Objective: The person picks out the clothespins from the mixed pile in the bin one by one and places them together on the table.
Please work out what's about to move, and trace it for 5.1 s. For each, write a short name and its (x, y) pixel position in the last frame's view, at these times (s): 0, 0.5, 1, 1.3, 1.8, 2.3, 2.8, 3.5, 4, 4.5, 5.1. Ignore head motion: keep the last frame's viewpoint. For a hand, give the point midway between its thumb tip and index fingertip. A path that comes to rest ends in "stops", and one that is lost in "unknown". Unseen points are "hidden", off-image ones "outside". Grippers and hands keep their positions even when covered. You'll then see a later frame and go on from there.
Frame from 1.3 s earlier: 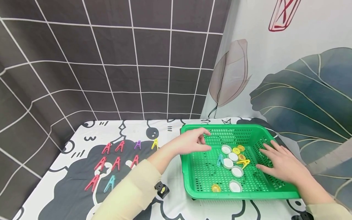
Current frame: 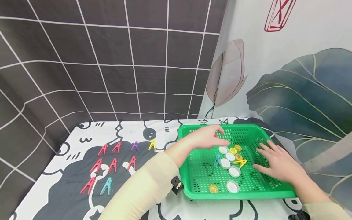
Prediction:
light blue clothespin: (217, 160) (217, 160) (217, 160) (217, 160) hidden hidden hidden (226, 144) (228, 132) (228, 124) (216, 113)
left hand: (230, 139) (239, 129) (233, 143) (229, 156) (226, 161) (224, 160) (224, 162) (232, 147) (236, 133) (237, 124) (224, 113)

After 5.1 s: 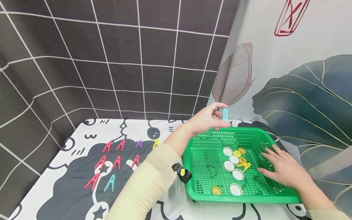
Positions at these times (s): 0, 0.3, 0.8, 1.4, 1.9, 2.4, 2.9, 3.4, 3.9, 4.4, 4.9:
light blue clothespin: (225, 115) (214, 112) (194, 118) (169, 130) (152, 140) (136, 161) (131, 173) (131, 179) stops
left hand: (232, 116) (220, 114) (201, 120) (175, 131) (158, 143) (143, 162) (137, 175) (138, 181) (138, 183) (144, 170) (164, 156)

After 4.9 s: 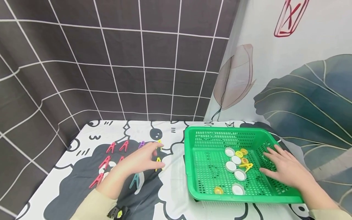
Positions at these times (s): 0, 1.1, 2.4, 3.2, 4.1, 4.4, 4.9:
left hand: (166, 156) (217, 137) (252, 134) (253, 160) (254, 170) (256, 169) (258, 170)

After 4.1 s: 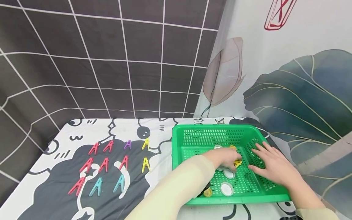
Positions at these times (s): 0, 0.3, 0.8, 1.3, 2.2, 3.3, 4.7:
yellow clothespin: (238, 163) (239, 163) (241, 164) (243, 158) (249, 138) (188, 123) (144, 166)
left hand: (243, 168) (245, 167) (248, 167) (249, 161) (258, 140) (194, 124) (149, 167)

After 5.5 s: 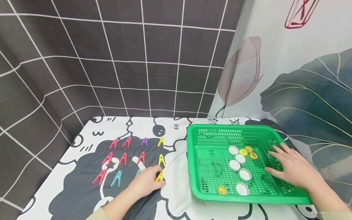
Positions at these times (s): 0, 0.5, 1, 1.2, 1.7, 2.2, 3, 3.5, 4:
left hand: (166, 179) (166, 180) (166, 180) (166, 181) (165, 180) (165, 180) (165, 180) (153, 159) unknown

